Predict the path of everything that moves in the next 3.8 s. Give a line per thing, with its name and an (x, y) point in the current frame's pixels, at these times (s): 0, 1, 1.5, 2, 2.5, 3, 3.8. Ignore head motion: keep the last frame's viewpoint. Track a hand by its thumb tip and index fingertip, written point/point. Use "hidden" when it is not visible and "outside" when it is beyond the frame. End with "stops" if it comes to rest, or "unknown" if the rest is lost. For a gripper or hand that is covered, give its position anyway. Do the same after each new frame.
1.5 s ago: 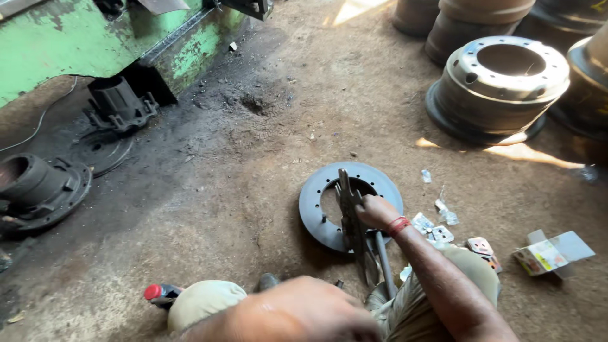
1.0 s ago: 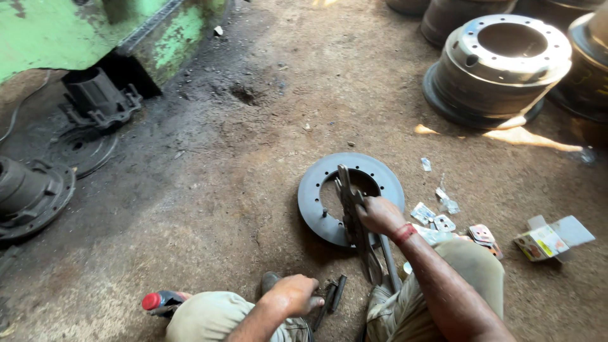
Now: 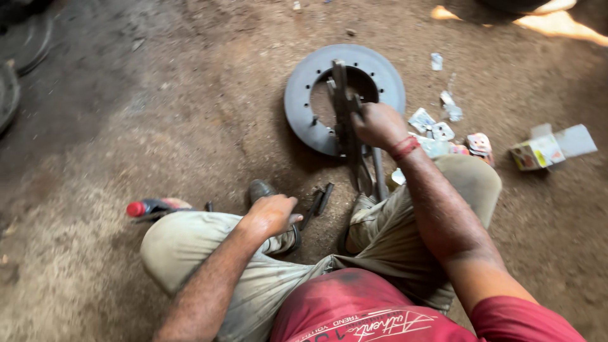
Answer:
six-paddle clutch disc: (348, 128) (349, 124) (350, 123) (350, 126) (349, 130) (341, 132) (355, 116)
left hand: (301, 218)/(290, 209) (305, 220)/(293, 212) (307, 224)/(294, 216) (306, 225)/(294, 217) (301, 227)/(290, 218) (298, 228)/(285, 218) (315, 208)/(305, 202)
right hand: (352, 115)/(365, 123) (356, 113)/(367, 120) (359, 114)/(369, 120) (354, 113)/(364, 118) (352, 118)/(356, 94) (332, 121)/(342, 109) (359, 89)/(362, 84)

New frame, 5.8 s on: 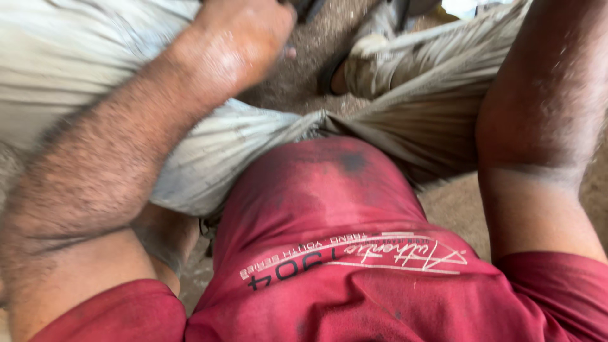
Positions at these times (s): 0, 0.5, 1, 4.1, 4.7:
left hand: (294, 58)/(274, 32) (293, 53)/(276, 27) (293, 49)/(276, 24) (283, 16)/(281, 13) (268, 18)/outside

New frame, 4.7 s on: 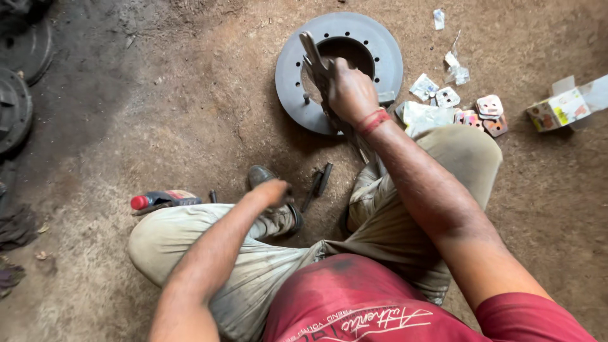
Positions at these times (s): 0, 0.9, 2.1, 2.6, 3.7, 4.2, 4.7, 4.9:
six-paddle clutch disc: (330, 97) (336, 101) (277, 124) (276, 121) (269, 108) stops
two-hole clutch friction pad: (421, 136) (421, 136) (421, 136) (421, 136) (421, 136) (417, 138) (419, 143) (437, 132)
left hand: (294, 204)/(289, 194) (323, 103)/(330, 108) (253, 98)/(240, 103) (252, 95)/(239, 100) unknown
right hand: (335, 78)/(339, 73) (352, 84)/(364, 85) (339, 102)/(332, 117) (338, 100)/(334, 115) (446, 86)/(451, 84) (411, 142)/(417, 122) (416, 153)/(420, 133) (420, 136)/(437, 124)

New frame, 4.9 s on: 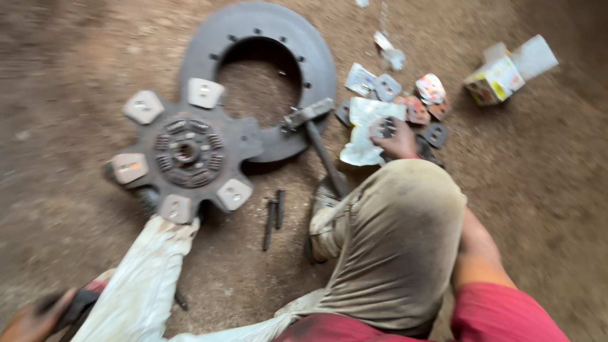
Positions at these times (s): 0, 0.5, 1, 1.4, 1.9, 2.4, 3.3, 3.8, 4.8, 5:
two-hole clutch friction pad: (385, 128) (422, 93) outside outside outside (251, 338) (261, 286) (258, 267) (259, 289) (261, 286)
two-hole clutch friction pad: hidden hidden (234, 282) (251, 277) (252, 311) hidden hidden (261, 257) (260, 276) (262, 274)
left hand: (85, 288)/(75, 295) (89, 262)/(93, 221) (197, 274)/(245, 250) (203, 269)/(253, 251) (226, 279)/(256, 256) (224, 307)/(253, 267) (231, 263)/(259, 233) (247, 265)/(249, 230) (236, 266)/(267, 241) (239, 262)/(269, 241)
right hand: (368, 133)/(383, 115) (417, 82)/(417, 41) (249, 341)/(200, 328) (266, 341)/(210, 336) outside/(221, 326) (267, 341)/(241, 312) (274, 305)/(251, 270) (266, 279)/(258, 237) (270, 314)/(241, 258) (271, 308)/(244, 256)

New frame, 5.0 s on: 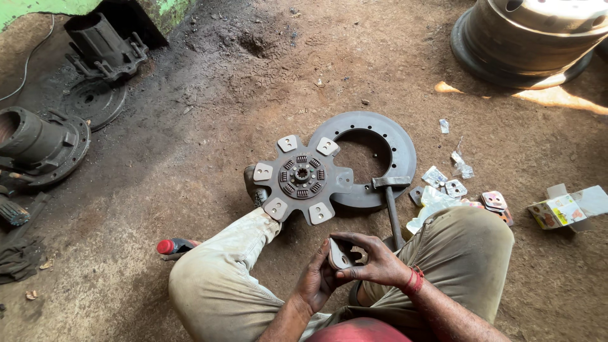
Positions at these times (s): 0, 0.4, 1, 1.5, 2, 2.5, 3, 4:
two-hole clutch friction pad: (340, 255) (341, 254) (338, 257) (337, 258) (315, 260) (287, 268) (273, 297) (296, 280)
two-hole clutch friction pad: (336, 257) (337, 258) (334, 260) (333, 260) (313, 267) (285, 274) hidden hidden
left hand: (324, 241)/(344, 245) (324, 242)/(344, 246) (322, 244)/(342, 248) (321, 245)/(341, 249) (294, 252)/(315, 251) (275, 253)/(294, 260) (262, 274)/(280, 280) (281, 266)/(301, 264)
right hand: (339, 278)/(332, 235) (340, 278)/(333, 234) (340, 281)/(330, 236) (338, 281)/(329, 238) (352, 261)/(352, 226) (515, 211)/(512, 210) (438, 188)/(436, 182) (461, 165)/(454, 164)

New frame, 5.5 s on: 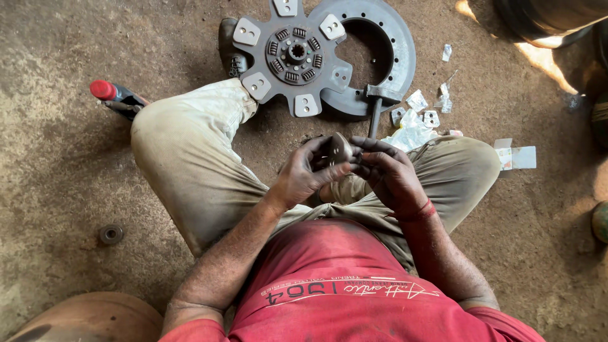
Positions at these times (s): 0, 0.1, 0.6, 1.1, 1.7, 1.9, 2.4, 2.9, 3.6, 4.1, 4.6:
two-hole clutch friction pad: (342, 149) (334, 153) (334, 153) (347, 157) (346, 158) (347, 158) (347, 163) (348, 160) (356, 129) (346, 103) (347, 100)
two-hole clutch friction pad: (337, 150) (330, 153) (327, 149) (340, 159) (340, 162) (340, 162) (341, 166) (340, 165) (315, 131) (301, 143) (310, 148)
left hand: (346, 169)/(343, 145) (333, 153)/(345, 142) (324, 153)/(333, 135) (356, 187)/(338, 135) (350, 186)/(337, 135) (353, 188)/(337, 136) (350, 191)/(341, 139) (343, 187)/(340, 139) (327, 159)/(308, 113) (316, 143)/(313, 133) (325, 150)/(320, 142)
right hand: (369, 152)/(355, 142) (375, 146)/(362, 139) (366, 155)/(358, 145) (360, 157)/(351, 155) (365, 159)/(354, 162) (367, 157)/(356, 161) (367, 158)/(355, 168) (363, 159)/(353, 173) (382, 123)/(367, 132) (362, 91)/(353, 101) (361, 93)/(354, 100)

